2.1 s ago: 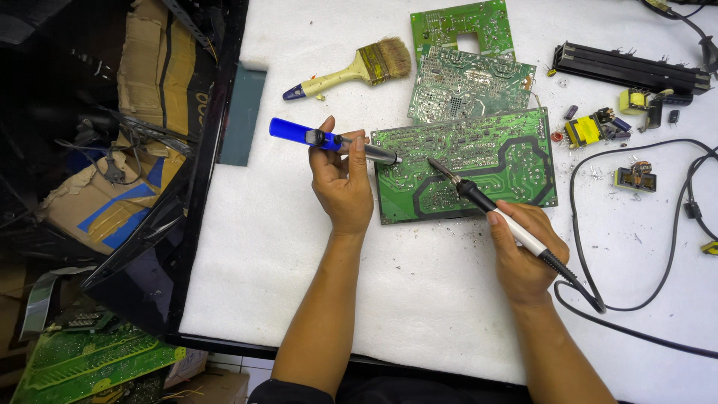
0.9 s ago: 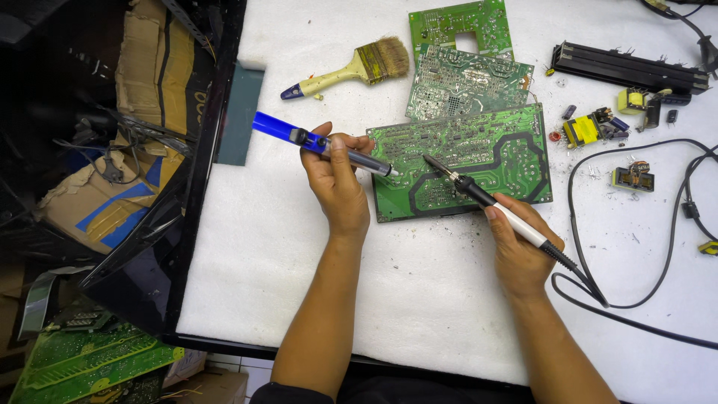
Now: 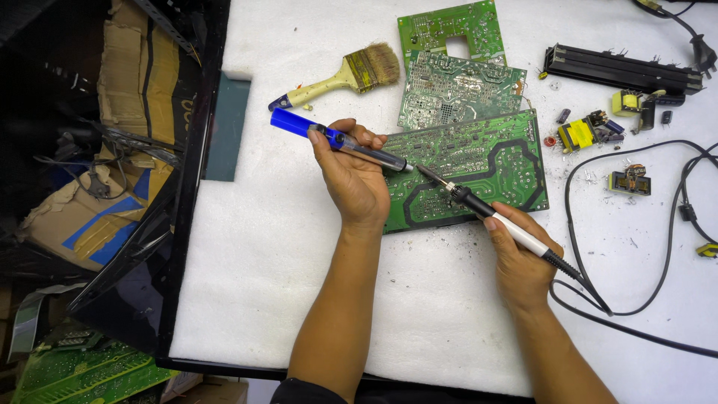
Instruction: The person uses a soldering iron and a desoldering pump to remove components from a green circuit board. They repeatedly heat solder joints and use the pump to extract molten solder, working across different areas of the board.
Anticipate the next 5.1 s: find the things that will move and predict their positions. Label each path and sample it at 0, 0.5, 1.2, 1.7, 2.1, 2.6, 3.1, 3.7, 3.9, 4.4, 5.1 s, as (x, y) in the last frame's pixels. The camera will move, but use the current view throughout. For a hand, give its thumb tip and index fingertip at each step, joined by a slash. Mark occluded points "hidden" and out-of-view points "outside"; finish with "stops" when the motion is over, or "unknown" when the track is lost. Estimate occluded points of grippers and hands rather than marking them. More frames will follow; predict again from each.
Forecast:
blue and silver desoldering pump: (341, 141) (350, 139) (336, 149) (308, 164) (310, 161) (333, 151) (334, 148) (335, 146) (336, 145) (344, 144) (335, 149)
black and white soldering iron: (498, 221) (502, 217) (512, 213) (505, 216) (515, 211) (505, 215) (504, 214) (503, 214) (502, 214) (504, 215) (513, 210)
left hand: (310, 137)/(351, 124) (321, 134)/(360, 121) (306, 154)/(353, 134) (256, 150)/(317, 171) (282, 144)/(302, 122) (296, 145)/(330, 123) (306, 143)/(331, 121) (312, 139)/(332, 122) (314, 138)/(334, 120) (331, 138)/(344, 119) (330, 142)/(345, 124)
right hand: (489, 220)/(498, 204) (502, 216)/(507, 205) (511, 211)/(512, 198) (505, 215)/(508, 203) (514, 208)/(513, 197) (501, 210)/(503, 198) (496, 210)/(500, 199) (498, 216)/(505, 201) (499, 215)/(505, 200) (498, 215)/(506, 200) (511, 207)/(509, 197)

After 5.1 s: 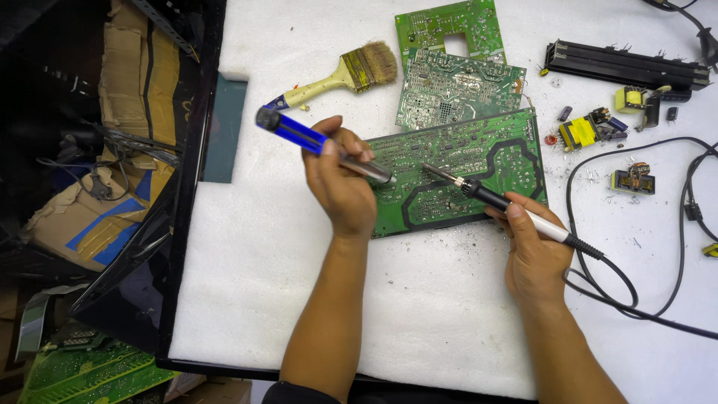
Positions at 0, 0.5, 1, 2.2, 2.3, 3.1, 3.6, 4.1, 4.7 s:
blue and silver desoldering pump: (330, 150) (300, 168) (296, 160) (353, 140) (353, 140) (355, 139) (400, 149) (289, 164) (302, 152)
black and white soldering iron: (513, 210) (515, 209) (515, 213) (497, 226) (496, 224) (506, 218) (544, 209) (546, 207) (579, 196)
left hand: (324, 143)/(340, 124) (244, 148)/(310, 175) (263, 149)/(277, 124) (357, 137)/(352, 111) (357, 137)/(353, 112) (361, 138)/(355, 112) (420, 154)/(413, 124) (233, 146)/(303, 170) (268, 143)/(283, 110)
right hand: (511, 207)/(509, 197) (514, 206)/(512, 195) (512, 207)/(513, 197) (488, 216)/(490, 206) (486, 215)/(489, 207) (500, 209)/(505, 200) (551, 201)/(547, 195) (559, 196)/(543, 197) (577, 193)/(580, 182)

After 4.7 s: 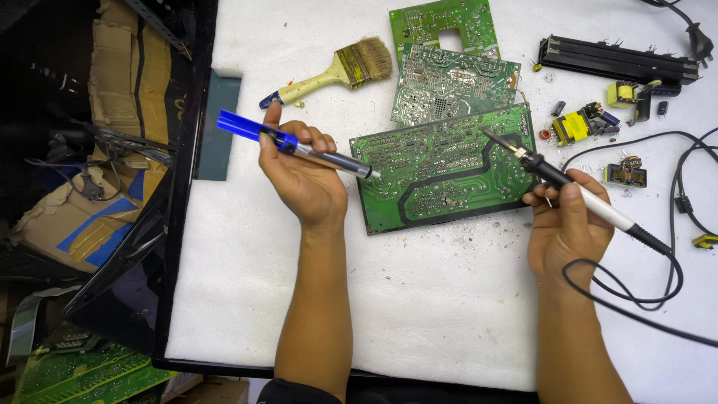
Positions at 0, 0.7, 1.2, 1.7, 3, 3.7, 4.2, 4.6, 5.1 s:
blue and silver desoldering pump: (297, 148) (339, 136) (339, 135) (340, 135) (341, 136) (293, 150) (327, 140) (337, 139) (339, 132)
black and white soldering iron: (572, 189) (514, 199) (510, 200) (507, 205) (555, 196) (545, 194) (523, 201) (499, 206) (510, 210)
left hand: (262, 139)/(277, 106) (339, 126)/(331, 104) (341, 126)/(331, 103) (345, 125)/(333, 103) (349, 133)/(339, 106) (259, 128)/(260, 101) (325, 131)/(311, 108) (343, 132)/(327, 107) (345, 124)/(326, 99)
right hand: (571, 186)/(574, 175) (502, 194)/(502, 184) (497, 194)/(497, 185) (492, 193)/(493, 186) (551, 187)/(547, 180) (544, 185)/(536, 178) (515, 196)/(518, 186) (493, 204)/(499, 193) (498, 203)/(500, 197)

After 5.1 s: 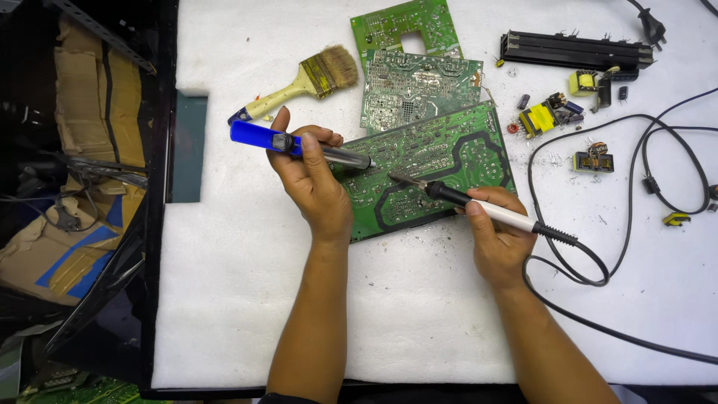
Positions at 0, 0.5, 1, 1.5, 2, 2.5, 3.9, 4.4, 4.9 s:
black and white soldering iron: (481, 208) (492, 203) (522, 189) (572, 178) (554, 177) (540, 181) (536, 182) (522, 192) (534, 191)
left hand: (307, 138)/(285, 115) (307, 141)/(286, 117) (298, 143)/(284, 118) (297, 143)/(281, 118) (303, 144)/(288, 118) (307, 145)/(290, 120) (297, 145)/(281, 120) stops
right hand: (469, 202)/(471, 196) (480, 198)/(482, 190) (523, 183)/(519, 177) (591, 170)/(568, 171) (564, 170)/(546, 167) (545, 172)/(530, 171) (543, 174)/(527, 172) (522, 181)/(508, 181) (537, 178)/(521, 182)

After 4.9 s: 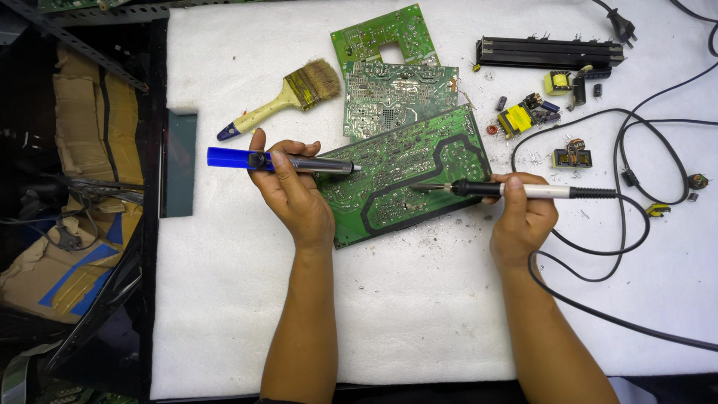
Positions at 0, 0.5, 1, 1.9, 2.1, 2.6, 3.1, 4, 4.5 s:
blue and silver desoldering pump: (283, 163) (282, 162) (281, 163) (277, 164) (274, 165) (282, 167) (317, 168) (340, 163) (341, 163)
black and white soldering iron: (513, 190) (541, 180) (543, 179) (539, 179) (519, 187) (534, 183) (519, 187) (520, 192) (518, 195)
left hand: (276, 157)/(260, 134) (274, 156)/(259, 134) (273, 157)/(259, 136) (268, 159)/(255, 137) (266, 159)/(253, 137) (273, 158)/(261, 135) (311, 159)/(300, 135) (338, 155)/(327, 131) (339, 155)/(328, 131)
right hand: (515, 177)/(501, 181) (546, 168)/(530, 171) (551, 169)/(534, 169) (546, 168)/(529, 170) (521, 174)/(507, 178) (537, 170)/(522, 174) (524, 171)/(507, 178) (516, 177)/(504, 185) (511, 179)/(501, 188)

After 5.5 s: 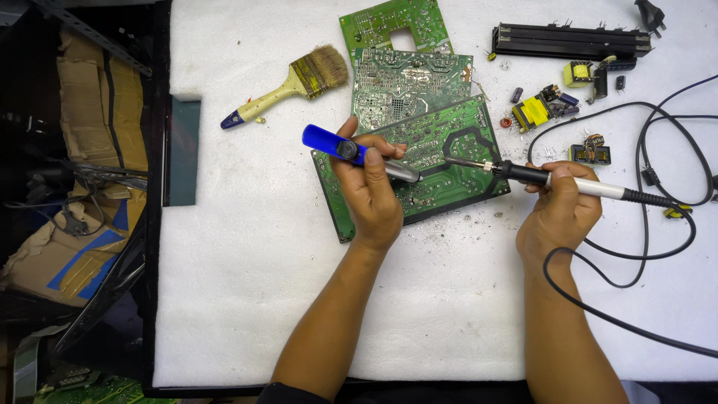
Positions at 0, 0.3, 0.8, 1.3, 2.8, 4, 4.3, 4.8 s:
blue and silver desoldering pump: (362, 156) (334, 157) (270, 173) (288, 166) (346, 162) (351, 162) (339, 157) (348, 158)
black and white soldering iron: (558, 181) (553, 178) (548, 175) (554, 179) (570, 183) (547, 190) stops
left hand: (371, 153)/(355, 124) (333, 151)/(327, 126) (229, 150)/(245, 122) (255, 155)/(266, 122) (345, 153)/(334, 123) (354, 152)/(344, 124) (345, 149)/(339, 120) (357, 154)/(352, 124)
right hand: (561, 172)/(551, 174) (562, 168)/(553, 172) (556, 165)/(549, 170) (561, 167)/(551, 175) (576, 171)/(560, 175) (551, 177)/(544, 182) (548, 179)/(536, 186) (550, 179)/(539, 185)

